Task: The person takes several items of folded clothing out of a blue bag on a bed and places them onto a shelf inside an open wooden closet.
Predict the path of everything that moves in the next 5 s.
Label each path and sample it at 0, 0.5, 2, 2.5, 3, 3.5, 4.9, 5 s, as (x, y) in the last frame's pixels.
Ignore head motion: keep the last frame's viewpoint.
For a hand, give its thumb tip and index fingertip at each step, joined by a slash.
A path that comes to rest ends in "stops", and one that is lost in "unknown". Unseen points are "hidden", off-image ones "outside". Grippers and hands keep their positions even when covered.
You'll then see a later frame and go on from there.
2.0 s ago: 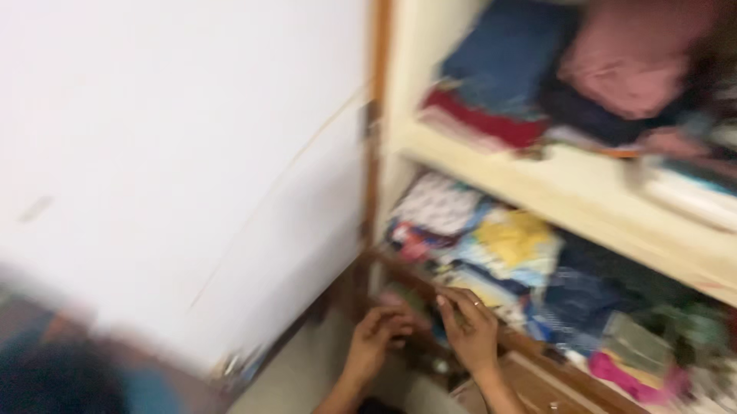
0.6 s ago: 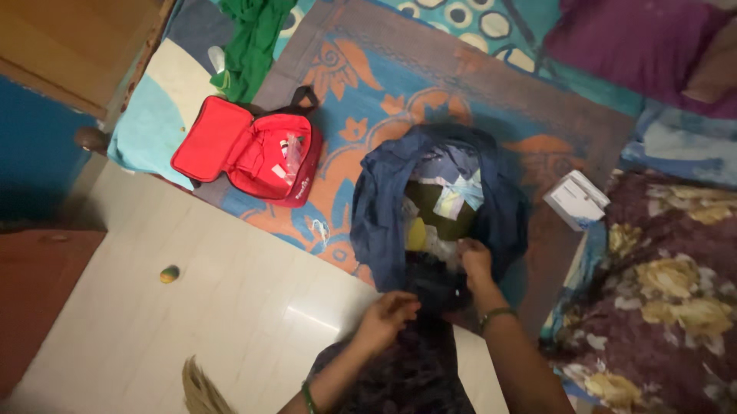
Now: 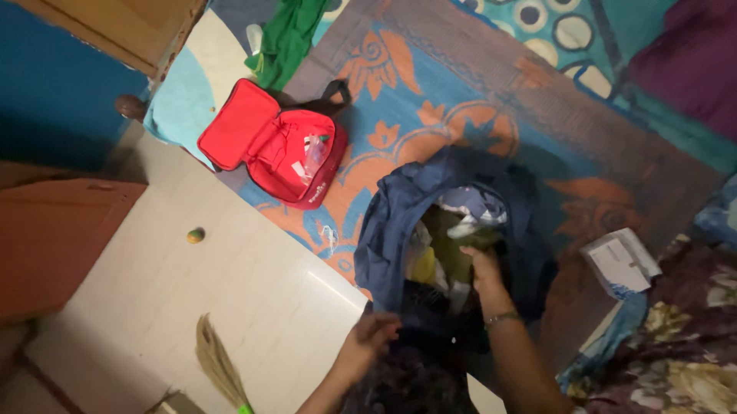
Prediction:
olive green garment: (458, 255) (505, 336) outside outside hidden hidden hidden hidden
left hand: (391, 327)/(395, 318) (431, 294)/(491, 320) outside outside unknown
right hand: (462, 249)/(467, 239) outside/(508, 395) outside outside unknown

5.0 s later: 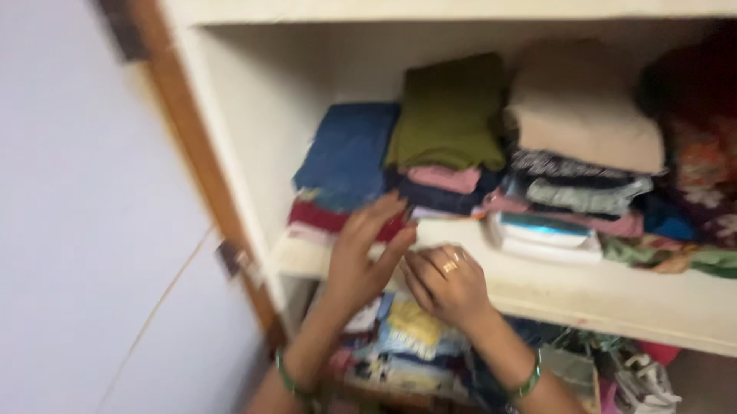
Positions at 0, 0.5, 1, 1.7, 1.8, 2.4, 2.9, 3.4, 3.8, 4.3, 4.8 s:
white patterned cloth: hidden hidden outside outside outside outside outside outside outside outside (447, 107)
left hand: (406, 237)/(398, 210) outside outside outside outside outside outside outside outside (379, 408)/(370, 364) (405, 97)/(429, 95)
right hand: (402, 272)/(404, 261) outside outside outside outside outside outside outside outside (556, 346)/(578, 339) (427, 160)/(430, 142)

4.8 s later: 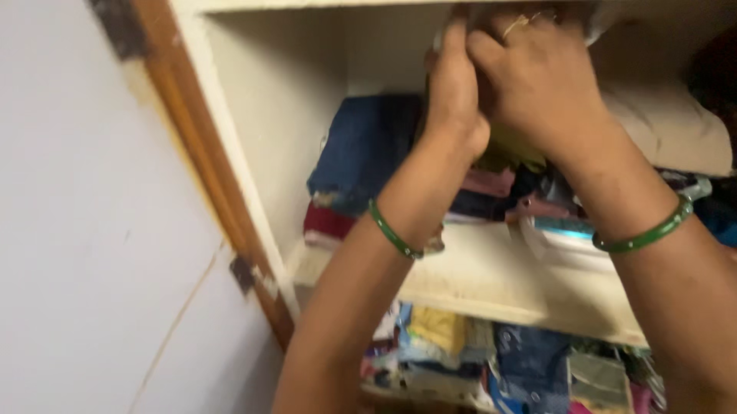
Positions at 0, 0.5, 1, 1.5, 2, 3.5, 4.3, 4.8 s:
white patterned cloth: (507, 29) (470, 122) (481, 107) stops
left hand: (457, 24)/(477, 28) (425, 97)/(447, 106) (379, 246)/(396, 228) outside outside outside outside outside
right hand: (480, 88)/(484, 68) (449, 127)/(457, 113) (417, 199)/(431, 171) outside outside outside outside outside

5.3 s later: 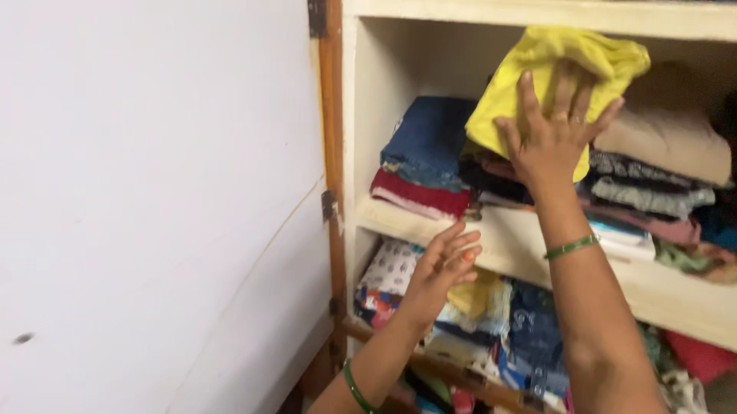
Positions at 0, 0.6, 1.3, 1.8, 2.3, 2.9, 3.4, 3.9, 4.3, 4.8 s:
yellow garment: (556, 98) (539, 117) hidden hidden hidden hidden hidden (481, 146) stops
plain white garment: outside outside outside outside outside outside outside outside (487, 330) (499, 112)
left hand: (464, 254)/(460, 222) (451, 270)/(447, 248) outside outside outside outside outside outside (397, 339)/(384, 268) (461, 271)/(460, 237)
right hand: (501, 130)/(525, 92) (476, 150)/(496, 125) outside outside outside outside outside outside (419, 289)/(434, 256) (466, 131)/(479, 120)

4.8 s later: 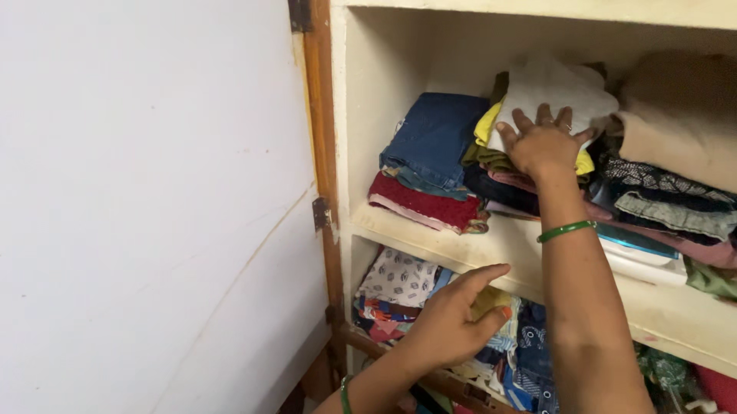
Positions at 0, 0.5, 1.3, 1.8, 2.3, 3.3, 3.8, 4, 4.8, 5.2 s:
plain white garment: (553, 101) (545, 118) stops
black printed garment: outside outside outside outside outside outside outside outside outside (451, 335)
left hand: (509, 313)/(504, 264) (433, 345)/(429, 329) outside outside outside outside outside outside (407, 352)/(418, 339) (444, 317)/(456, 293)
right hand: (504, 123)/(517, 110) (414, 275)/(424, 252) outside outside outside outside outside outside outside/(505, 411) (477, 396)/(484, 344)

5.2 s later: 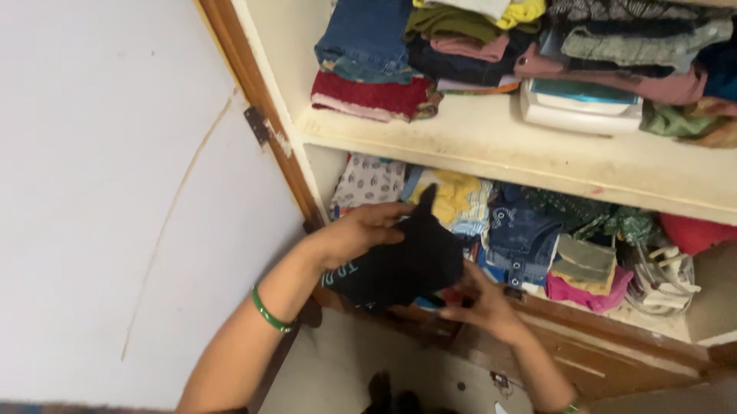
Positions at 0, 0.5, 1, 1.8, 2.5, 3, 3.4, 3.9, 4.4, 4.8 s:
black printed garment: (397, 259) (358, 191) (359, 183) (619, 112) outside outside hidden hidden hidden hidden
left hand: (397, 240)/(411, 212) (371, 131)/(395, 110) (364, 98)/(372, 85) (518, 93)/(540, 54) (452, 74)/(446, 53) (317, 276)/(321, 264) outside/(205, 408) outside outside outside
right hand: (444, 310)/(453, 259) (397, 255)/(398, 219) (405, 277)/(399, 247) (488, 117)/(530, 110) outside (305, 277)/(307, 265) outside outside outside outside

